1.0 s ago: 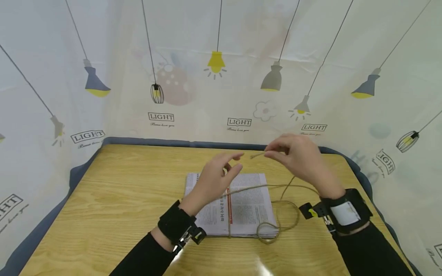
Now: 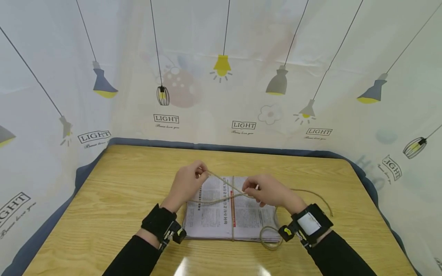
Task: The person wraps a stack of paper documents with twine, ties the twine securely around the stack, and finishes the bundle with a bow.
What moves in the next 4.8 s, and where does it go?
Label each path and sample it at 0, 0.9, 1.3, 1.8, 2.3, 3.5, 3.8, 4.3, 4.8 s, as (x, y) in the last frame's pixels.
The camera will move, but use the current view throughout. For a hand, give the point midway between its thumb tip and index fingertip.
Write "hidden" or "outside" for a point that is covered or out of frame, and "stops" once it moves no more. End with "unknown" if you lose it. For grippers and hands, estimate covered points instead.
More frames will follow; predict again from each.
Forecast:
right hand: (243, 188) (266, 165) (262, 161) (252, 156) (256, 169) (236, 203) (235, 202) (233, 203) (237, 203)

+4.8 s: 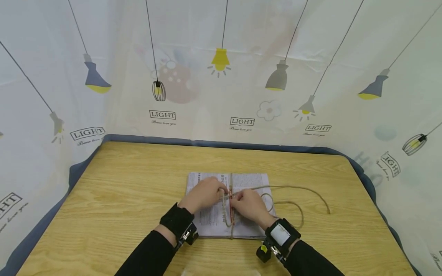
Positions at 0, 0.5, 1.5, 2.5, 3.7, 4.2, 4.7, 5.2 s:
brown jute twine: (242, 192) (242, 191) (242, 193) (241, 193) (241, 201) (240, 198) (240, 199) (242, 202)
left hand: (226, 188) (229, 189) (227, 194) (240, 207) (241, 205) (227, 186) (219, 185) (224, 189)
right hand: (235, 202) (234, 197) (244, 204) (254, 187) (243, 198) (247, 195) (255, 194) (259, 195)

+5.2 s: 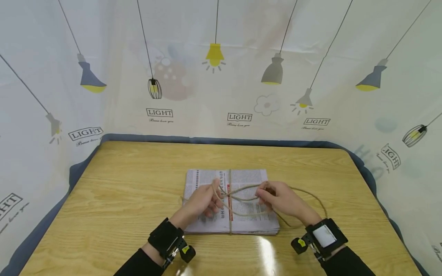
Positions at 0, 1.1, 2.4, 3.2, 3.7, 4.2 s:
brown jute twine: (239, 198) (243, 196) (245, 198) (247, 194) (238, 198) (240, 203)
left hand: (221, 186) (249, 202) (237, 194) (233, 193) (227, 225) (227, 232)
right hand: (256, 191) (249, 206) (271, 184) (274, 181) (278, 176) (295, 179)

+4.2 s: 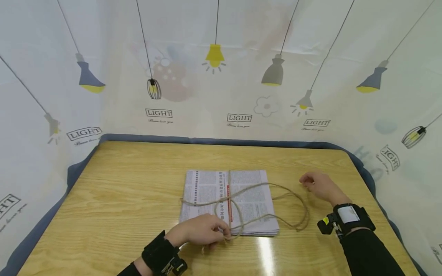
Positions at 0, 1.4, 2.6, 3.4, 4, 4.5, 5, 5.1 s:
brown jute twine: (240, 204) (233, 201) (227, 195) (230, 191) (225, 191) (225, 191) (239, 185) (240, 186)
left hand: (227, 234) (221, 241) (202, 207) (170, 213) (211, 204) (214, 203) (197, 208) (192, 208)
right hand: (295, 180) (274, 162) (265, 190) (290, 187) (255, 176) (256, 177) (264, 187) (264, 187)

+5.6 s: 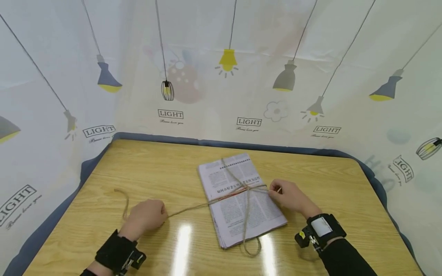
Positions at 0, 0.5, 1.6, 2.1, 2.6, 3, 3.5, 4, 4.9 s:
stack of newspapers: (240, 199) (240, 199) (240, 199) (237, 205) (236, 207) (238, 208) stops
brown jute twine: (245, 190) (239, 190) (240, 190) (242, 199) (240, 200) stops
left hand: (168, 210) (212, 205) (199, 205) (214, 192) (208, 199) (190, 199) (183, 198) (186, 199) (192, 187)
right hand: (268, 189) (255, 187) (265, 187) (267, 205) (262, 202) (267, 201) (267, 202) (272, 199) (287, 174)

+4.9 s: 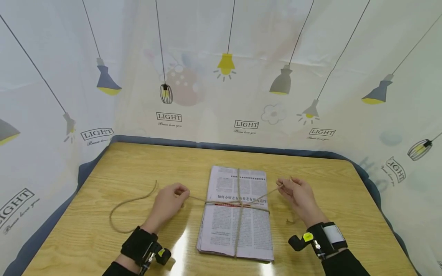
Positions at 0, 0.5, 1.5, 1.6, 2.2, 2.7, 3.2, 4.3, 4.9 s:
brown jute twine: (238, 203) (238, 202) (234, 202) (234, 202) (234, 198) (234, 198) (234, 198) (229, 193) (234, 193)
left hand: (191, 189) (191, 184) (185, 168) (190, 164) (229, 169) (230, 174) (223, 178) stops
right hand: (284, 175) (276, 157) (231, 169) (230, 170) (230, 176) (235, 177) (239, 176) (224, 180) (235, 180)

